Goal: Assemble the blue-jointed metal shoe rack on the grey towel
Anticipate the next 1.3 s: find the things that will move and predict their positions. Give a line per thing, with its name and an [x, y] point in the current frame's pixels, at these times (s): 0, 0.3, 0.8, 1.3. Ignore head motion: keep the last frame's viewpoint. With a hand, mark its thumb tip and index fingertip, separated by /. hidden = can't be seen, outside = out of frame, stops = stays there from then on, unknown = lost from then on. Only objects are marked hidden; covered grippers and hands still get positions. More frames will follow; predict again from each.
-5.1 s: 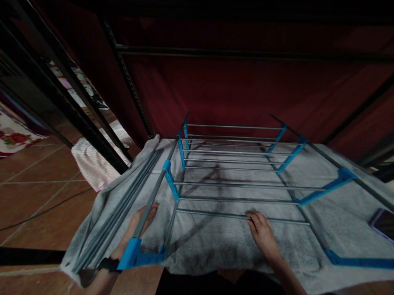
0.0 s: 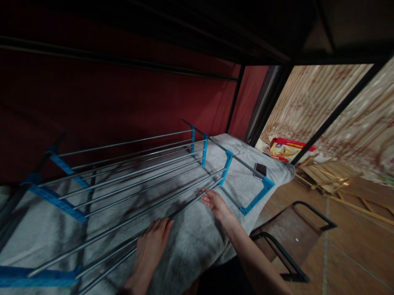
grey metal rod: [172, 216] [173, 214] [173, 213] [185, 200]
left hand: [170, 223]/[168, 225] [169, 220]/[168, 221] [166, 222]/[167, 223] [169, 222]/[171, 213]
right hand: [206, 191]/[205, 192] [206, 190]/[205, 191] [206, 190]/[206, 191] [211, 172]/[208, 174]

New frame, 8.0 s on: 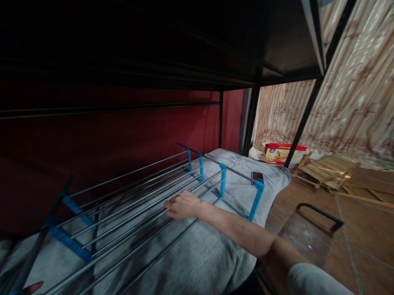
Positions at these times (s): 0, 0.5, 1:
right hand: [166, 213]/[169, 209] [169, 210]/[172, 206] [173, 209]/[175, 206]

